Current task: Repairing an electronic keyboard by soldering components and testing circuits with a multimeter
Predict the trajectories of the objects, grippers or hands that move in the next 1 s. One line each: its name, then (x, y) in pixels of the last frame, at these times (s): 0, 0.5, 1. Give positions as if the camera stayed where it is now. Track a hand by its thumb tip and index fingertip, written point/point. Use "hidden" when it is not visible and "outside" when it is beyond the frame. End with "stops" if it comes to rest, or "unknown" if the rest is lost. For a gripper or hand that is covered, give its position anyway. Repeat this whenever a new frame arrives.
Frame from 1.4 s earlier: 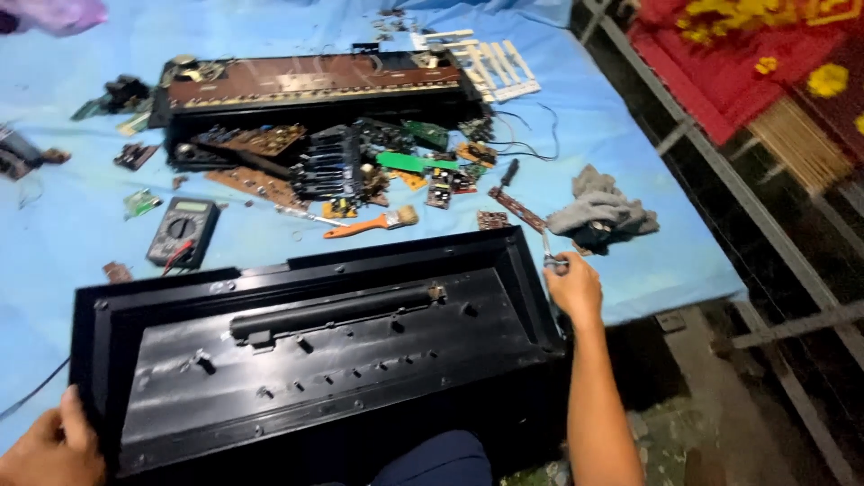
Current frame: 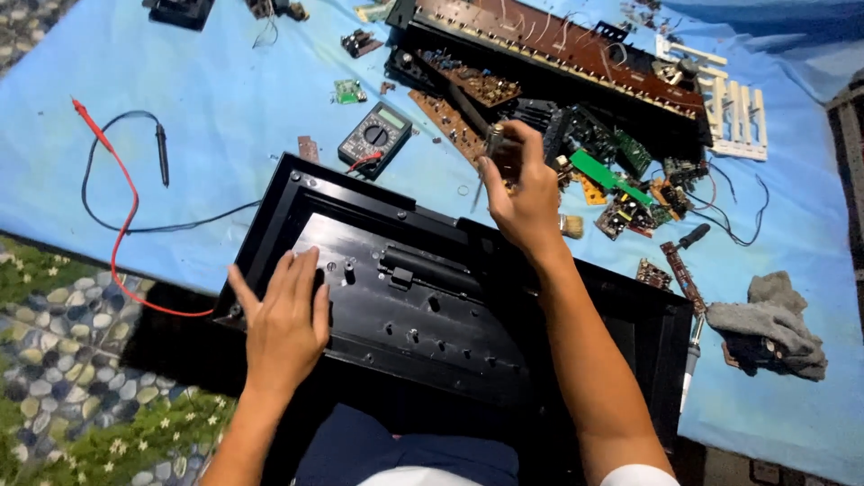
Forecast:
small screwdriver: (493, 151) (414, 230) (406, 238)
left hand: (324, 283)/(317, 247) (341, 302)/(355, 253) (349, 293)/(350, 259)
right hand: (481, 160)/(501, 128) (404, 240)/(412, 206) (402, 245)/(408, 216)

